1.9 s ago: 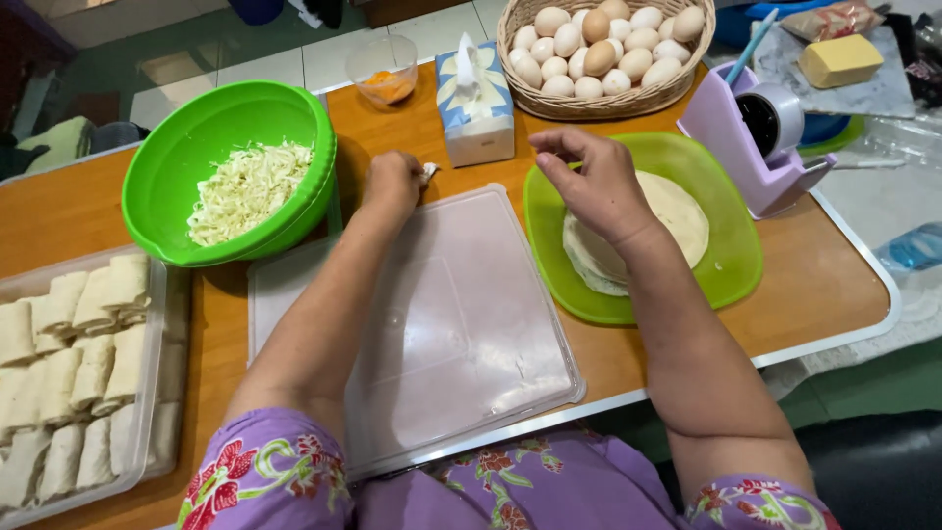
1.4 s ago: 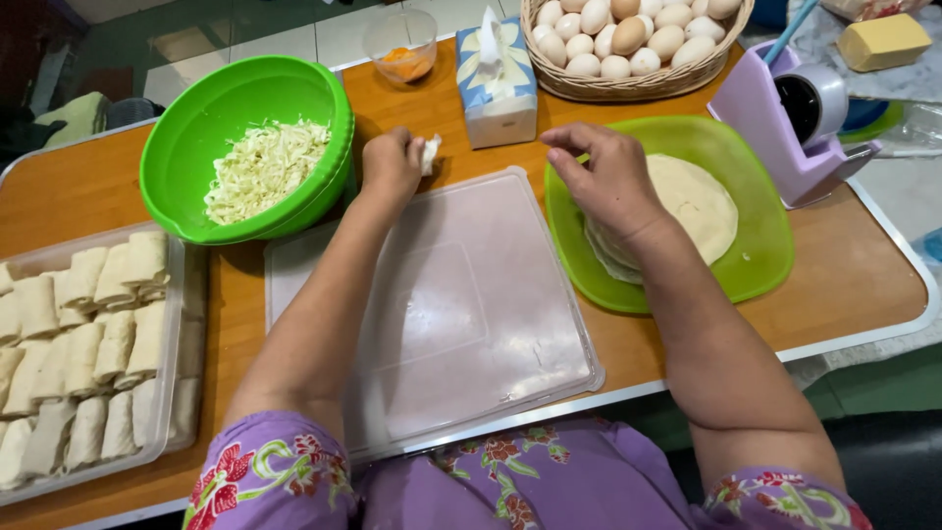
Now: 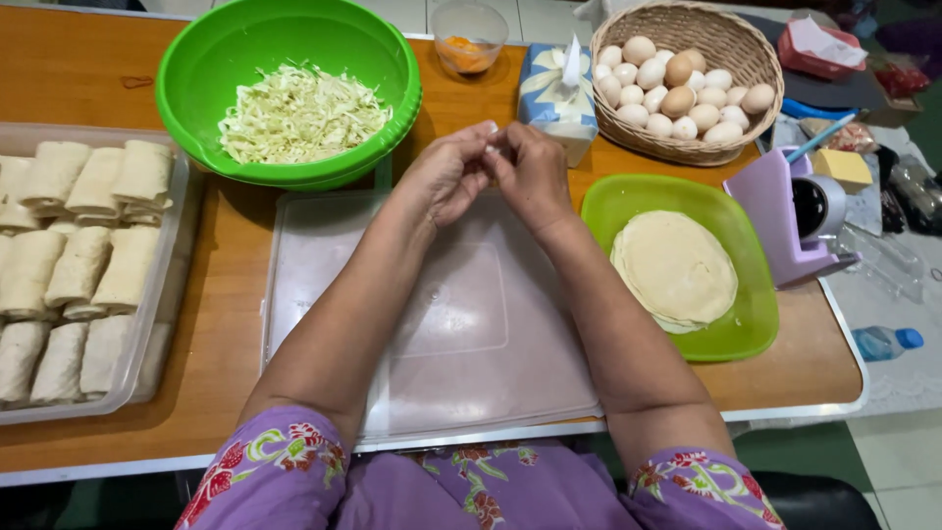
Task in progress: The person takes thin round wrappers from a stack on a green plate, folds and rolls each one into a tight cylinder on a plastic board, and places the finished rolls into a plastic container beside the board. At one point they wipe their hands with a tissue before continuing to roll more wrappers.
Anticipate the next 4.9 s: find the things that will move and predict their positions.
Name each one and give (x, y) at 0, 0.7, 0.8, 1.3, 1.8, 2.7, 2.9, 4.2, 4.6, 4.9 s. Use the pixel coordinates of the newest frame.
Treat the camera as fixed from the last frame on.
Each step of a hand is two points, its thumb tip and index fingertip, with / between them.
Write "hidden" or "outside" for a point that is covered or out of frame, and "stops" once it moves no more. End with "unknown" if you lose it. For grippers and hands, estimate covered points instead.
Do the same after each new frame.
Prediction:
crumpled white tissue: (492, 138) (524, 125) (538, 117) (510, 121) (501, 139) (505, 122) (522, 113) hidden hidden hidden
translucent plastic lid used as a board: (437, 306) (437, 306) (437, 306) (437, 306) (437, 306) (437, 306) (437, 306) (440, 271) stops
left hand: (489, 137)/(495, 132) (464, 105)/(530, 133) (460, 103)/(526, 134) (491, 134)/(520, 145) (396, 75)/(467, 91) (503, 177)/(520, 128) (502, 180)/(523, 125) (379, 258)/(384, 215) stops
right hand: (488, 155)/(498, 144) (520, 127)/(528, 118) (532, 121)/(544, 110) (506, 126)/(510, 111) (492, 148)/(498, 132) (503, 142)/(508, 126) (518, 122)/(526, 107) (397, 295)/(377, 285) (372, 357)/(353, 354) (387, 315)/(376, 311)

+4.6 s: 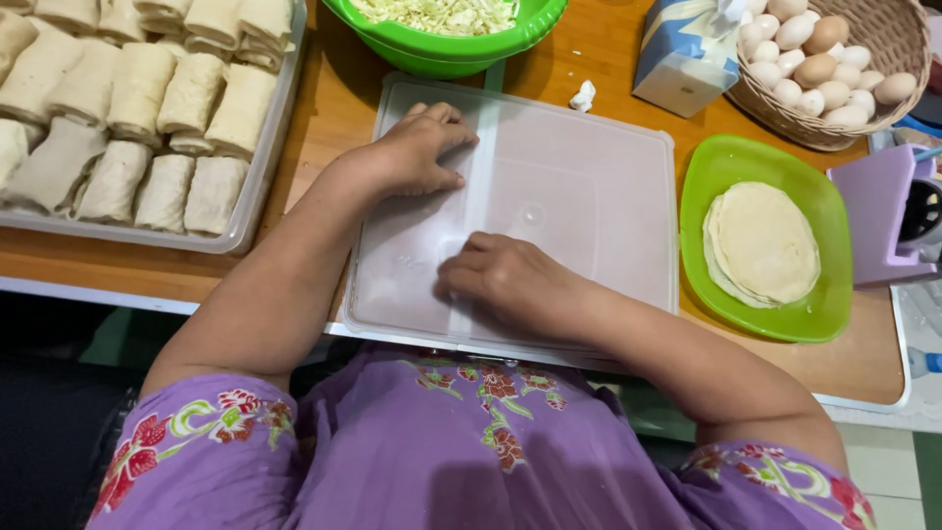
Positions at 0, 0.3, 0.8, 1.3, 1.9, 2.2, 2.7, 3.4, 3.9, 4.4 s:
crumpled white tissue: hidden hidden (531, 258) (603, 259) (624, 259) (634, 259) (649, 259) (605, 130) (570, 127) (595, 84)
translucent plastic lid used as a board: (518, 218) (522, 214) (530, 208) (530, 213) (532, 216) (533, 216) (537, 213) (520, 229) stops
right hand: (463, 296)/(445, 289) (490, 256)/(480, 249) (535, 274)/(527, 264) (608, 273)/(603, 257) (522, 253)/(513, 242) (496, 302)/(482, 290) (660, 266)/(656, 253) (605, 142)/(603, 132) (574, 139)/(570, 125) (597, 86)/(603, 63)

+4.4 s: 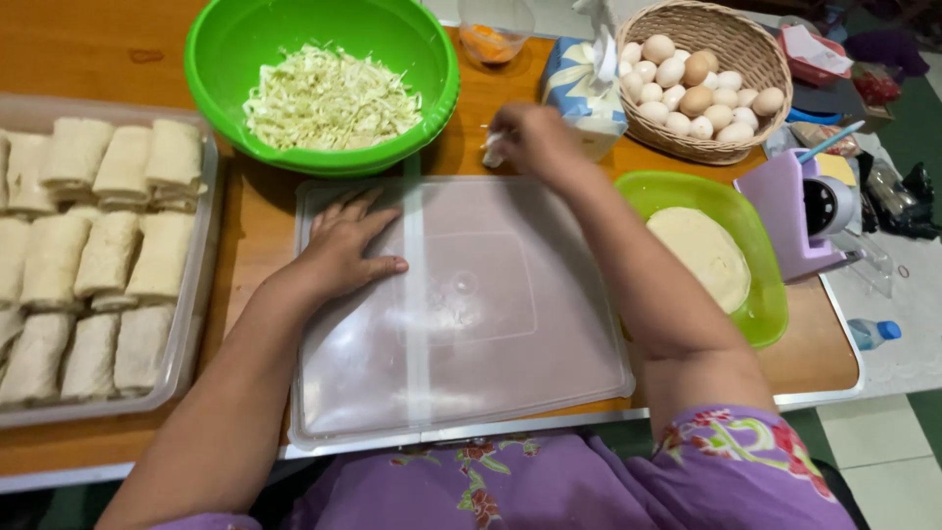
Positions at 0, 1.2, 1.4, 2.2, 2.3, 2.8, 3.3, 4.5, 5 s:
left hand: (402, 271)/(397, 213) (394, 265)/(389, 209) (394, 263)/(394, 205) (687, 280)/(706, 267) (683, 291)/(700, 278) (674, 295)/(686, 287) (668, 291)/(679, 286) (658, 290)/(664, 286) (663, 293)/(670, 286)
right hand: (498, 146)/(498, 127) (519, 126)/(501, 82) (643, 140)/(639, 104) (704, 214)/(700, 208) stops

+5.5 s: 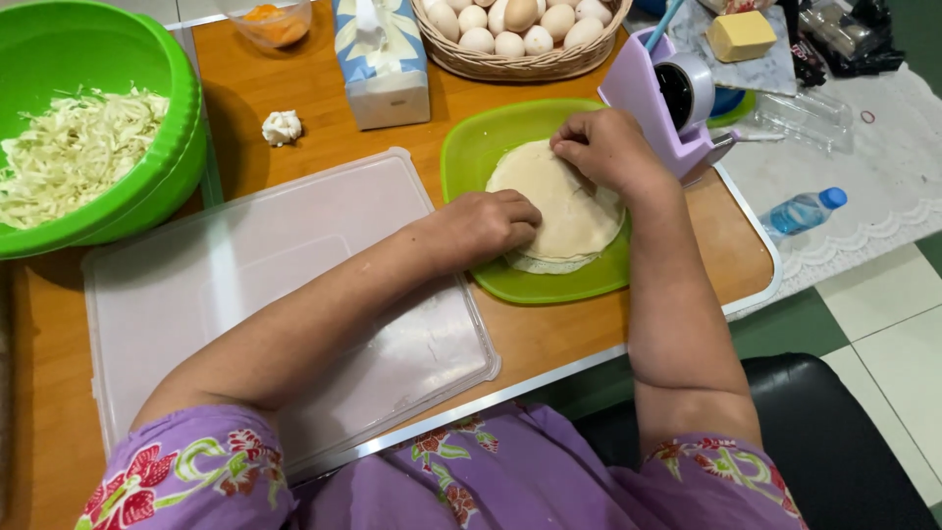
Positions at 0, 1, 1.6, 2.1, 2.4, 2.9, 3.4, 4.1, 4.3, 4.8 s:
thin round dough wrapper: (559, 202) (570, 206) (562, 219) (557, 194) (560, 196) (572, 185) (572, 165) (618, 117) (622, 110) (574, 105)
left hand: (514, 245)/(519, 238) (537, 216)/(545, 206) (534, 203)/(535, 193) (508, 189)/(516, 156) (521, 197)/(517, 171) (538, 164)/(541, 143) (546, 153)/(539, 139) (601, 99)/(593, 81) (606, 102)/(585, 84) (553, 107)/(541, 96)
right hand: (558, 147)/(559, 146) (567, 152)/(570, 145) (538, 211)/(552, 203) (561, 187)/(565, 184) (555, 186)/(555, 182) (552, 201)/(548, 150) (574, 155)/(592, 162) (630, 95)/(637, 91) (628, 85)/(634, 77) (582, 82)/(581, 65)

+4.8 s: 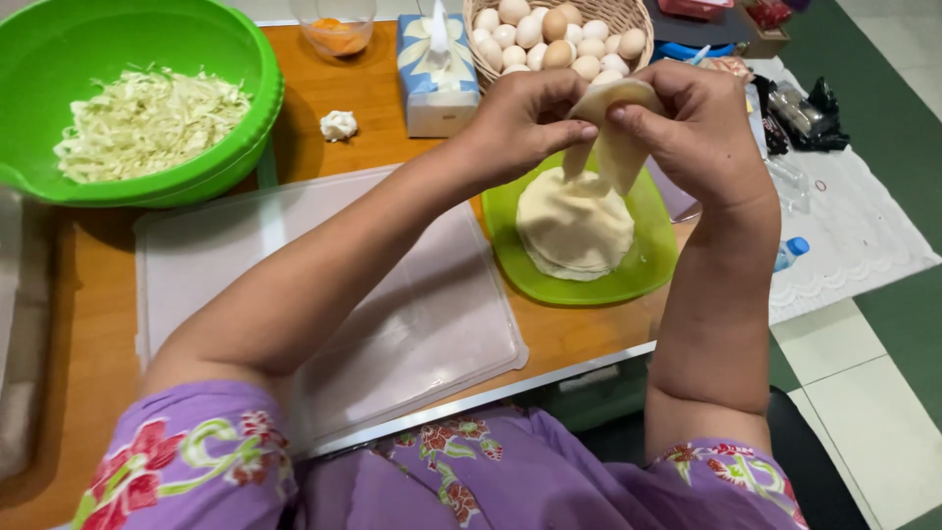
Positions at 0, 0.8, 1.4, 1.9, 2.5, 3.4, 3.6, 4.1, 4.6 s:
thin round dough wrapper: (609, 132) (361, 277) (358, 290) (361, 287) (342, 283) stops
left hand: (591, 133)/(581, 122) (326, 265)/(328, 259) (314, 278)/(309, 240) (310, 276)/(326, 257) (332, 343)/(337, 314) (301, 357)/(295, 336) (320, 362)/(316, 331) (347, 352)/(343, 341) (329, 294)/(320, 285)
right hand: (619, 114)/(619, 100) (350, 247)/(366, 242) (375, 258)/(380, 235) (373, 252)/(368, 232) (404, 305)/(376, 302) (408, 332)/(384, 321) (401, 311)/(379, 299) (375, 353)/(354, 318) (379, 306)/(371, 291)

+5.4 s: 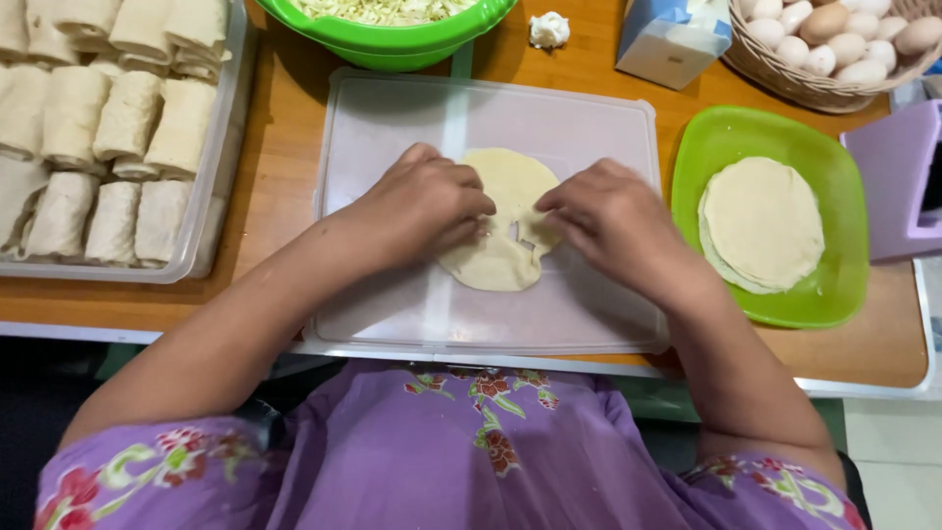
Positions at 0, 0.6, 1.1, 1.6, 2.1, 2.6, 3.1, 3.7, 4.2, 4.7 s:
thin round dough wrapper: (502, 218) (504, 220) (504, 203) (501, 198) (498, 199) (499, 191) (500, 183) (504, 205) (509, 195) (502, 193)
left hand: (481, 230)/(490, 213) (483, 247)/(491, 231) (499, 275)/(515, 244) (500, 289)/(518, 251) (497, 277)/(505, 263) (509, 250)/(510, 235) (502, 263)/(531, 199) (491, 239)/(508, 219) (478, 253)/(496, 218) (464, 254)/(469, 250)
right hand: (553, 226)/(547, 208) (553, 230)/(555, 218) (558, 246)/(553, 227) (557, 237)/(549, 219) (550, 231)/(549, 219) (522, 260)/(517, 214) (535, 226)/(522, 180) (524, 251)/(515, 214) (527, 262)/(527, 239) (521, 257)/(518, 245)

